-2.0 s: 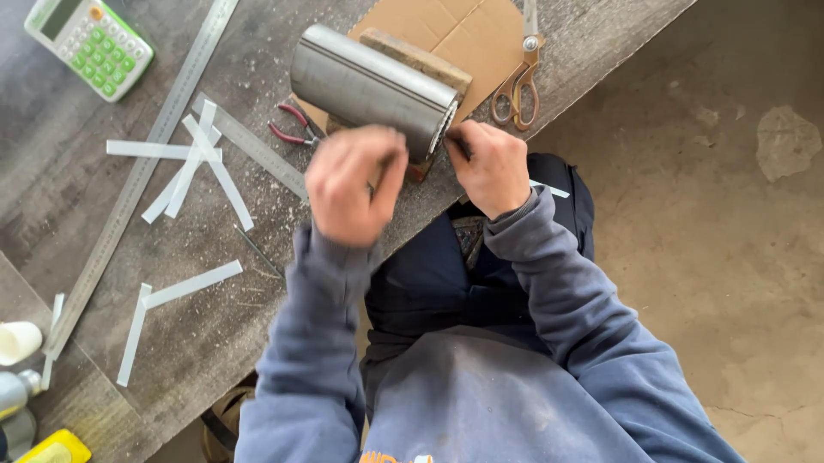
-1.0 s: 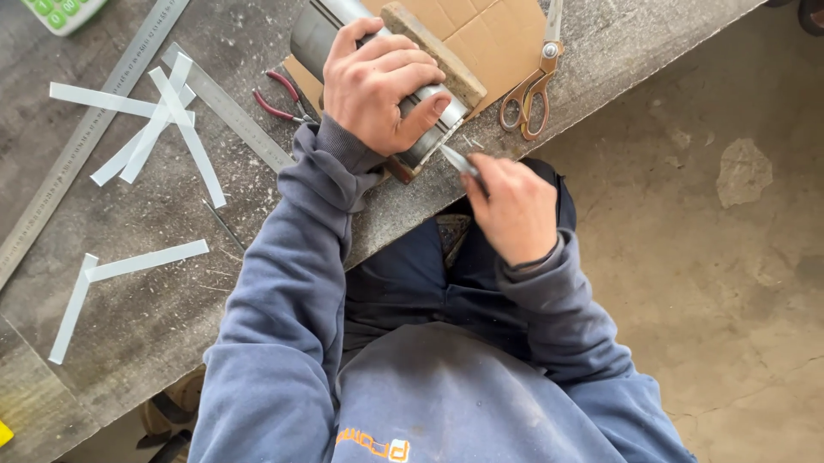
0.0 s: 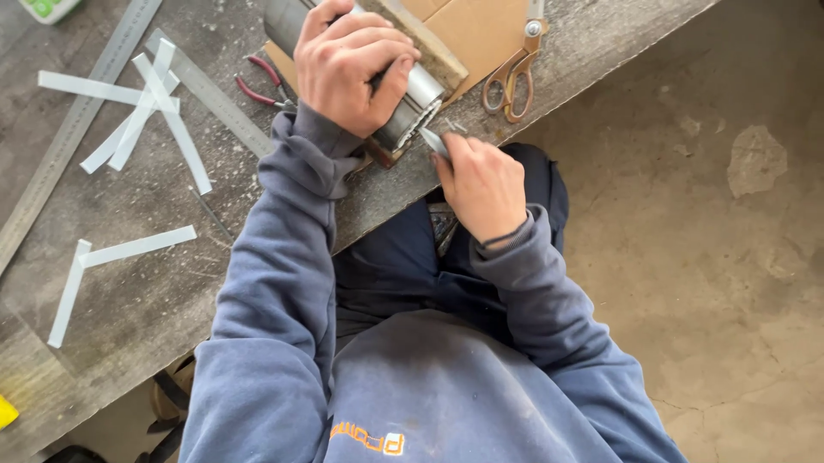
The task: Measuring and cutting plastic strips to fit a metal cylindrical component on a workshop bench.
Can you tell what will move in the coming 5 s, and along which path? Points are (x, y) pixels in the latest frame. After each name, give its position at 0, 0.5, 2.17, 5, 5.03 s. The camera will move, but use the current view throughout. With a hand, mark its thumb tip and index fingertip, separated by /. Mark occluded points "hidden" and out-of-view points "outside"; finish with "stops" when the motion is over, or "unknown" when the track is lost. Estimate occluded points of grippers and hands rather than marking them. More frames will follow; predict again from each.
metal cylinder: (354, 58) (354, 66) hidden (342, 104) (343, 105)
right hand: (435, 156)/(446, 144) (434, 156)/(449, 151) (406, 138)/(416, 122) (380, 159)/(376, 122) (378, 158)/(374, 121)

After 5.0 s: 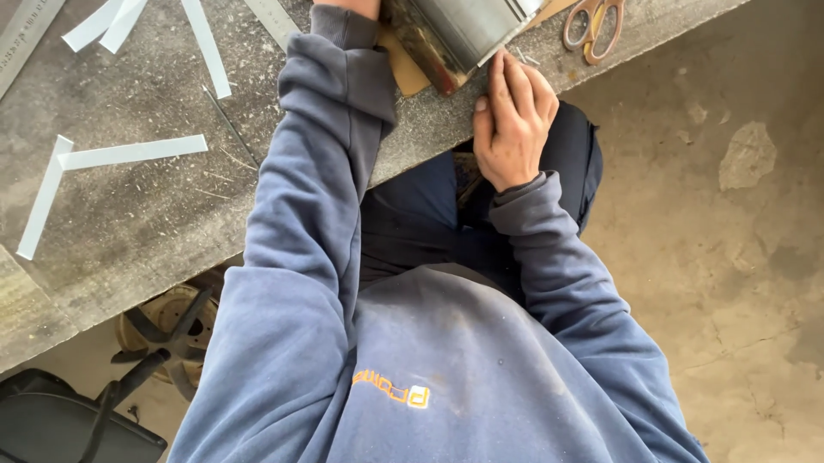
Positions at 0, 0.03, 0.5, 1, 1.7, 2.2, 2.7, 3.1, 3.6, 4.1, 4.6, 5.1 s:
translucent white plastic strip: (203, 35) (203, 35) (203, 35) (203, 35) (218, 89) (320, 97) (363, 114) (374, 127) (357, 219) (363, 250) (348, 216) (378, 232)
right hand: (484, 99)/(498, 55) (482, 97)/(496, 53) (473, 79)/(486, 32) (466, 121)/(471, 84) (462, 125)/(461, 101) (436, 155)/(435, 142) (418, 179)/(412, 184) (414, 177)/(410, 179) (449, 218)/(447, 216) (449, 213)/(444, 213) (442, 203)/(437, 208) (432, 205)/(429, 206)

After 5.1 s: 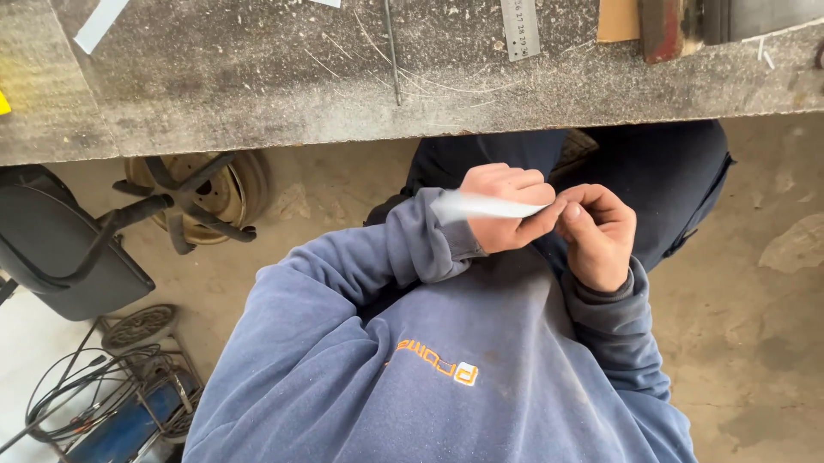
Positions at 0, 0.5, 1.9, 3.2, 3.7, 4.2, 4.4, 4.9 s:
translucent white plastic strip: (496, 207) (537, 242) (523, 134) (526, 137) (527, 141) (556, 175) (600, 185) (598, 221)
left hand: (559, 207)/(537, 207) (537, 249)/(527, 240) (579, 196)/(574, 205) (567, 218)/(573, 209) (572, 213)/(580, 204) (575, 136)/(611, 137) (613, 190)/(610, 215) (609, 238)/(584, 251)
right hand: (571, 204)/(563, 202) (537, 249)/(550, 204) (579, 218)/(586, 208) (584, 216)/(583, 215) (586, 209)/(584, 206) (558, 230)/(558, 226) (644, 216)/(664, 198) (632, 207)/(618, 214)

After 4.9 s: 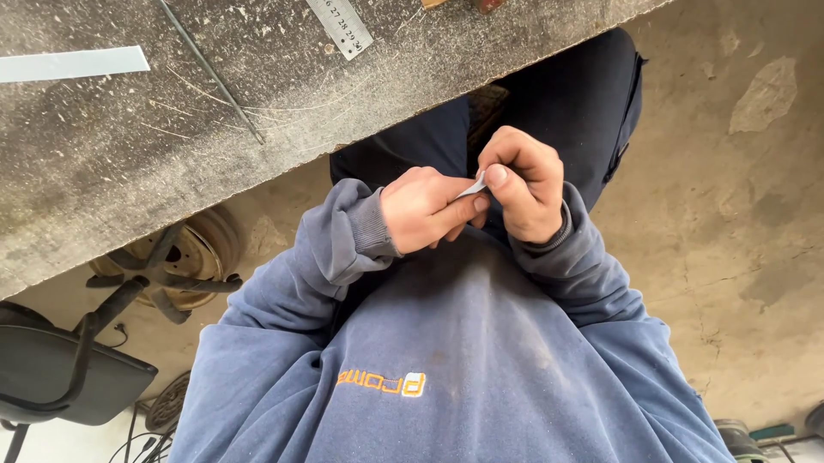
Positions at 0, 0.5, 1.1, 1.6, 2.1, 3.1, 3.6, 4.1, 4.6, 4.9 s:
translucent white plastic strip: (471, 188) (468, 190) (452, 200) (412, 229) (417, 176) (454, 190) stops
brown-handled scissors: hidden hidden hidden hidden outside (642, 187) (636, 183) (627, 184) (618, 183) (617, 183)
left hand: (485, 202)/(475, 219) (474, 209)/(453, 245) (430, 201)/(453, 197) (504, 182)/(492, 168) (518, 130)/(506, 151) (614, 120)/(585, 140) (612, 119)/(572, 134) (609, 131)/(578, 141) stops
right hand: (491, 166)/(488, 174) (521, 143)/(507, 150) (559, 115)/(535, 131) (511, 137)/(512, 138) outside (537, 252)/(530, 217) (535, 261)/(517, 202) stops

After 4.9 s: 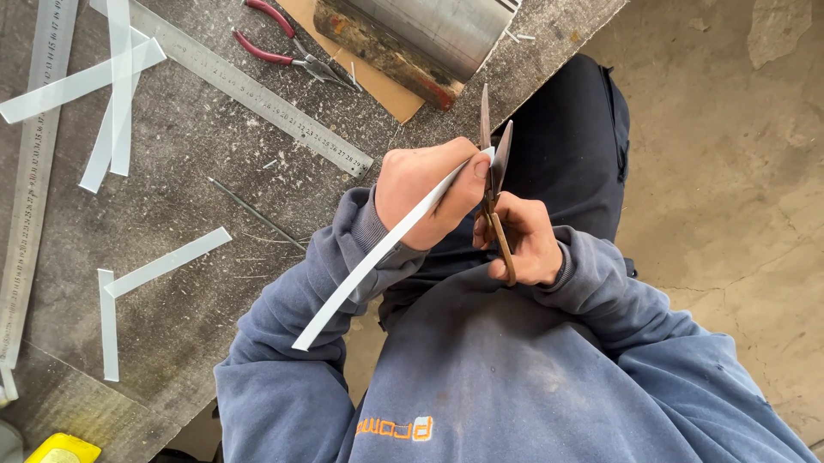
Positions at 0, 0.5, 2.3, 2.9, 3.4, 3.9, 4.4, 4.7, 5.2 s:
translucent white plastic strip: (382, 247) (387, 250) (211, 281) (261, 261) (236, 230) (274, 230) (267, 234) (262, 232) (244, 229)
brown-handled scissors: (489, 199) (495, 199) hidden hidden (409, 41) stops
short steel ruler: (232, 81) (232, 81) (232, 81) (232, 81) (232, 81) (228, 190) (192, 210) (168, 213) (150, 242)
left hand: (485, 160)/(475, 170) (489, 163)/(477, 176) (213, 282)/(199, 269) (317, 286)/(266, 259) (313, 245)/(240, 224) (347, 249)/(281, 220) (345, 246)/(283, 217) (338, 245)/(289, 214) (314, 233)/(273, 204)

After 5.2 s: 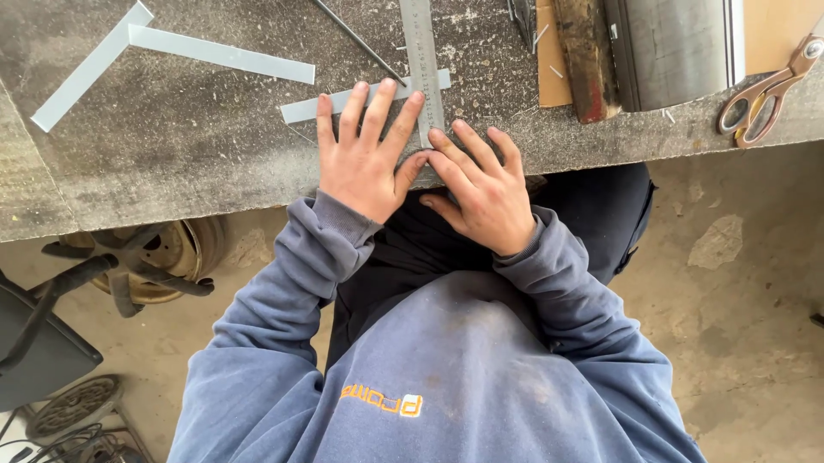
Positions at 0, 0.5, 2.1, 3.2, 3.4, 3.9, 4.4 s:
translucent white plastic strip: (366, 96) (350, 111) (336, 109) (315, 110) (320, 110) stops
short steel ruler: (421, 54) (377, 73) (361, 59) (291, 73) (301, 111) (304, 123) (296, 136)
thin metal scribe rod: (357, 39) (357, 39) hidden (452, 46) (441, 66) (450, 84) (458, 101)
left hand: (426, 153)/(417, 97) (430, 152)/(418, 86) (420, 157)/(411, 101) (401, 159)/(385, 87) (400, 153)/(387, 92) (402, 155)/(385, 93) (398, 154)/(383, 98)
right hand: (425, 195)/(433, 155) (448, 158)/(449, 140) outside (414, 68)/(428, 71) (413, 70)/(414, 74) (415, 76)/(417, 84) (420, 101)/(421, 103)

